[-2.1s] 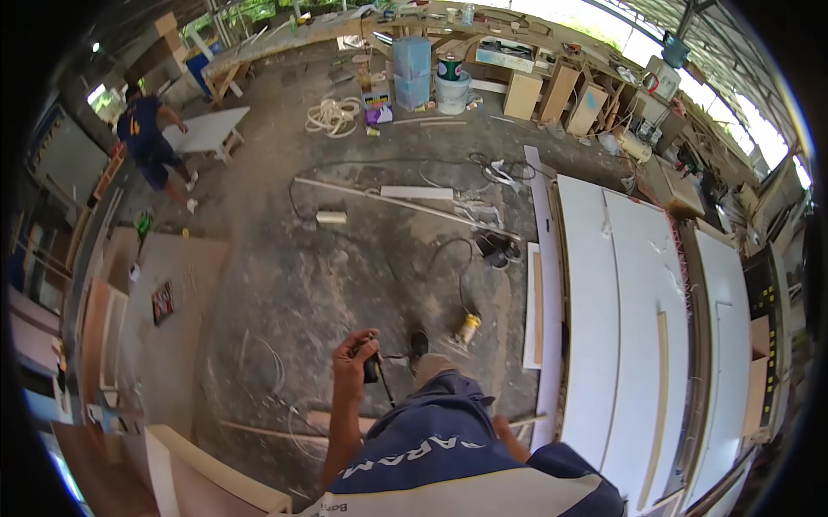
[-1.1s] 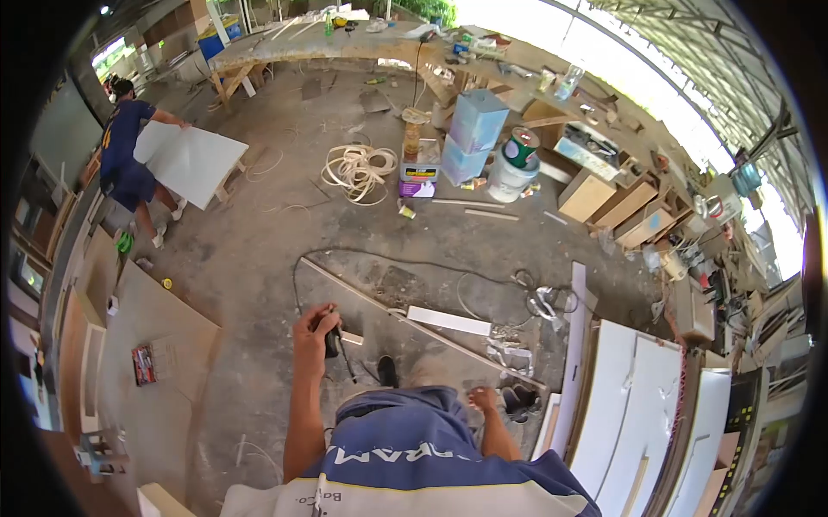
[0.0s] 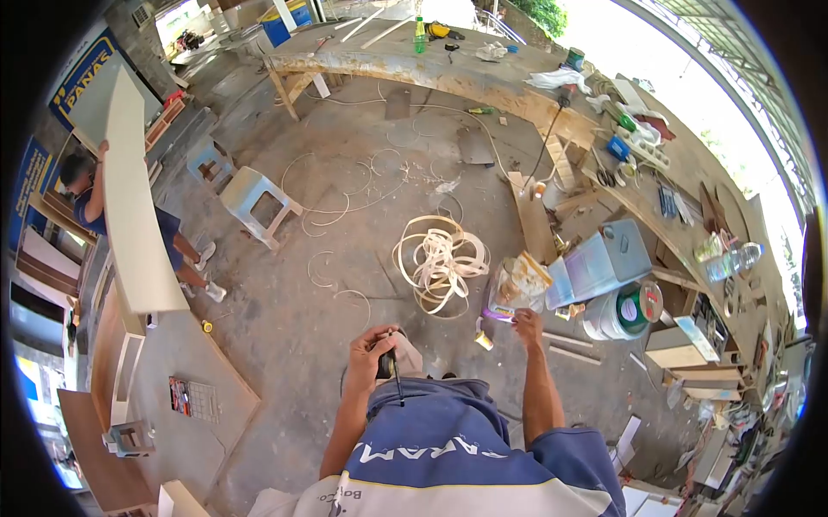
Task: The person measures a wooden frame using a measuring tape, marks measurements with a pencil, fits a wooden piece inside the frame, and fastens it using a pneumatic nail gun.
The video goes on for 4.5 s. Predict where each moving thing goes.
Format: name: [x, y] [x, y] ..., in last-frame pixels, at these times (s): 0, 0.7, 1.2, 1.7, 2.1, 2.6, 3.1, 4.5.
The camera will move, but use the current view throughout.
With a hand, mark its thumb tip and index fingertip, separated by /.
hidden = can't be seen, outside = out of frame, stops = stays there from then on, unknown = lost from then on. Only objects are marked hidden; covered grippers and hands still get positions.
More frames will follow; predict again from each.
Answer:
black and yellow tape measure: [384, 362] [327, 137] [328, 119] [359, 69] [409, 48] [440, 48] [469, 53] [474, 45]
black pencil: [396, 377] [327, 131] [335, 112] [365, 65] [409, 40] [438, 40] [473, 45] [478, 36]
red utility knife: hidden hidden hidden hidden hidden hidden [543, 74] [503, 49]
left hand: [393, 340]/[394, 329] [338, 125]/[343, 123] [335, 109]/[337, 107] [365, 62]/[367, 61] [419, 45]/[424, 46] [453, 48]/[455, 50] [480, 53]/[482, 57] [484, 44]/[487, 47]
right hand: [517, 313]/[514, 313] [457, 294]/[454, 295] [460, 212]/[460, 215] [436, 131]/[437, 135] [456, 178]/[453, 180] [536, 102]/[539, 105] [549, 79]/[555, 79] [497, 55]/[497, 57]

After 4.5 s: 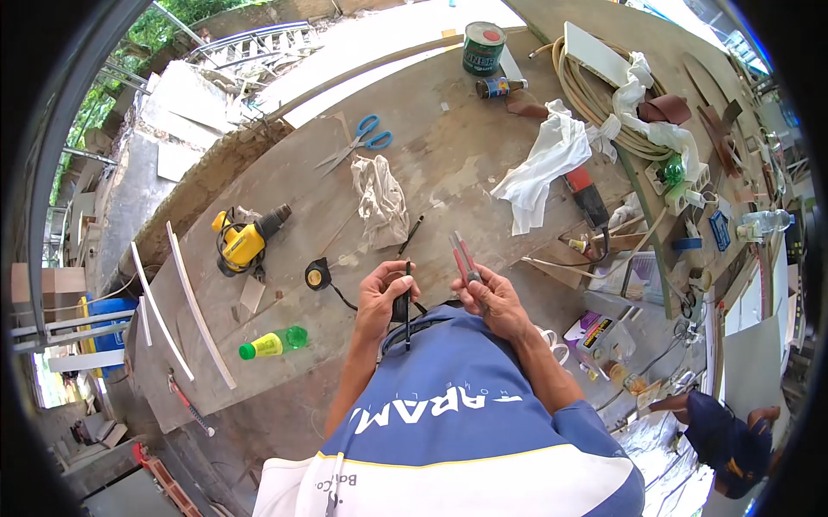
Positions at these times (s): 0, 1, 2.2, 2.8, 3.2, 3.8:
black and yellow tape measure: [400, 306] [408, 305] [405, 283] [397, 286] [391, 286] [383, 251]
black pencil: [408, 310] [414, 311] [419, 268] [407, 276] [401, 276] [407, 284]
red utility knife: [464, 260] [464, 260] [486, 242] [487, 235] [500, 236] [502, 228]
left hand: [409, 278]/[411, 267] [418, 278]/[422, 271] [421, 273]/[417, 264] [412, 280]/[409, 267] [407, 274]/[398, 268] [398, 240]/[394, 242]
right hand: [469, 288]/[456, 272] [474, 279]/[482, 256] [490, 260]/[494, 248] [490, 261]/[495, 253] [496, 255]/[501, 249] [492, 254]/[499, 245]

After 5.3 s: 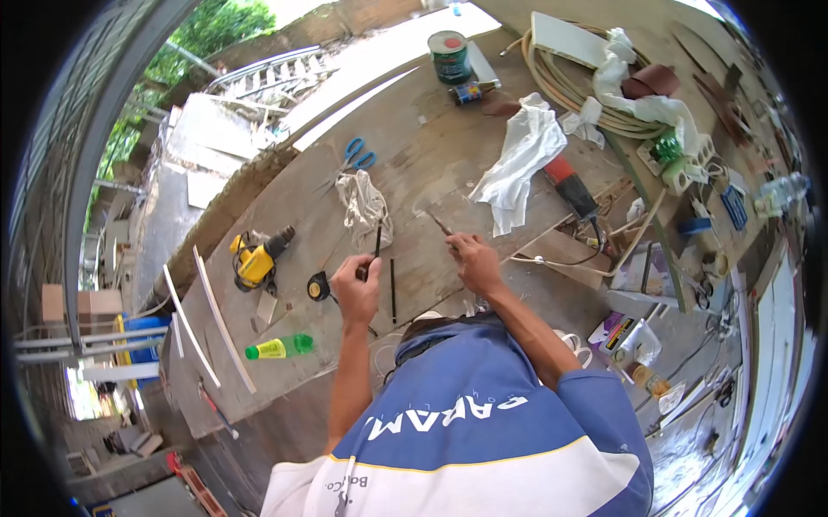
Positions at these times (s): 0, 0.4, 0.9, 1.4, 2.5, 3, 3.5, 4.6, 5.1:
black and yellow tape measure: [362, 273] [380, 345] [428, 449] [509, 495] outside outside outside hidden hidden
dark green pencil: [378, 242] [381, 280] [473, 419] outside hidden hidden outside hidden hidden
red utility knife: [444, 230] [444, 249] [477, 356] [506, 463] hidden hidden hidden hidden hidden
left hand: [377, 262]/[373, 261] [380, 312]/[389, 312] [459, 449]/[461, 447] [529, 501]/[528, 497] outside outside outside unknown
right hand: [456, 255]/[453, 242] [470, 263]/[474, 238] [467, 432]/[460, 420] outside outside outside outside unknown

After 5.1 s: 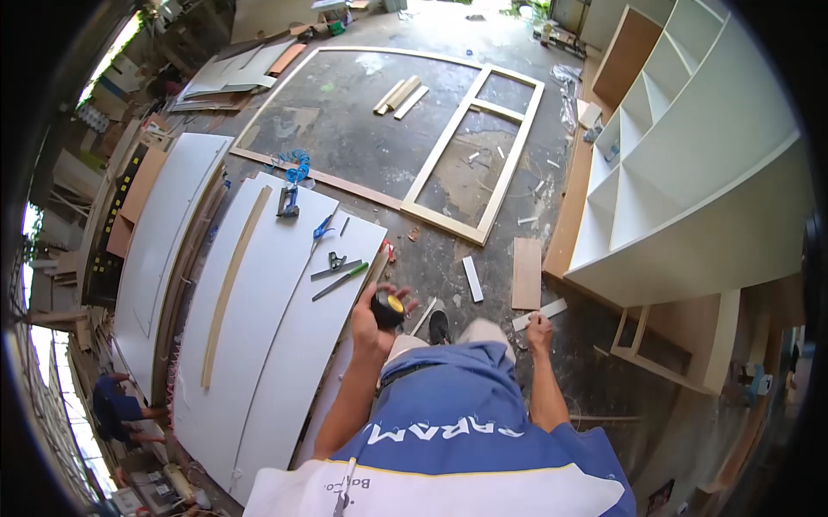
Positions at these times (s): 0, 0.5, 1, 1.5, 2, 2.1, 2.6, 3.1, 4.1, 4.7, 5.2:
black and yellow tape measure: [388, 309] [454, 156] [431, 92] [443, 70] [452, 95] [462, 110] [494, 167] [504, 166] [499, 190] stops
left hand: [371, 285]/[386, 288] [450, 143]/[452, 144] [424, 84]/[427, 86] [421, 11]/[421, 14] [484, 17]/[483, 20] [500, 33]/[499, 38] [516, 128]/[514, 134] [520, 135]/[518, 137] [530, 125]/[529, 126] [528, 133]/[527, 127] [510, 174]/[514, 175]
right hand: [532, 312]/[529, 319] [454, 145]/[464, 142] [418, 82]/[431, 88] [436, 73]/[447, 79] [437, 126]/[441, 136] [446, 134]/[450, 144] [495, 162]/[497, 168] [503, 158]/[507, 163] [499, 185]/[504, 189] [497, 191]/[505, 196] [496, 194]/[505, 198]

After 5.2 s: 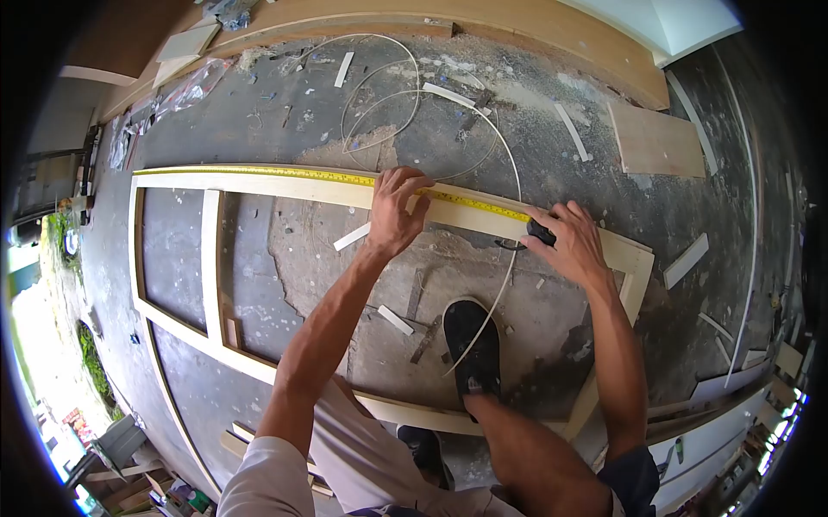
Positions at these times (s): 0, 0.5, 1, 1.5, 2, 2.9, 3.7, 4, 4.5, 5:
black and yellow tape measure: [541, 231] [607, 248] [623, 256] [597, 253] [575, 243] [567, 239] stops
dark green pencil: hidden hidden hidden hidden hidden [547, 228] [545, 227] [546, 227] [545, 227] [567, 223]
left hand: [428, 196]/[429, 182] [458, 199]/[460, 191] [509, 211]/[514, 205] [514, 212]/[515, 208] [516, 213]/[515, 207] unknown
right hand: [528, 241]/[531, 208] [597, 256]/[601, 226] [611, 265]/[623, 237] [584, 259]/[602, 228] [565, 245]/[584, 212] [550, 230]/[551, 228] [549, 230]/[549, 227] [550, 229]/[551, 225] [549, 230]/[551, 227] [544, 247]/[561, 225]

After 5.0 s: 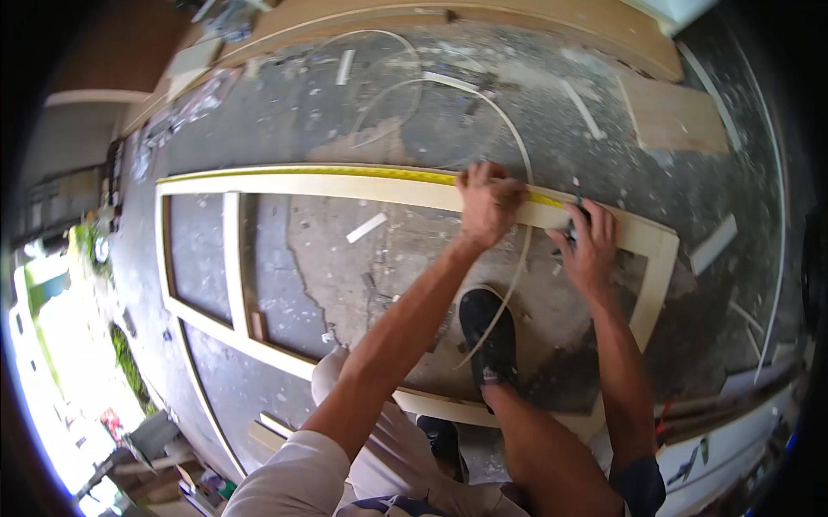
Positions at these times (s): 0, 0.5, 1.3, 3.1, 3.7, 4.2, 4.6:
black and yellow tape measure: [574, 225] [551, 221] [551, 227] [569, 255] stops
dark green pencil: [578, 204] [544, 192] [540, 201] [560, 234] [553, 233] [555, 234] [584, 222]
left hand: [522, 197]/[523, 190] [433, 198]/[437, 180] [432, 212]/[443, 192] [522, 220]/[529, 215] stops
right hand: [555, 231]/[571, 206] [539, 217]/[543, 205] [536, 225]/[540, 214] [559, 236]/[551, 235] [553, 236]/[547, 235] [554, 238]/[548, 236] [560, 248]/[574, 229]

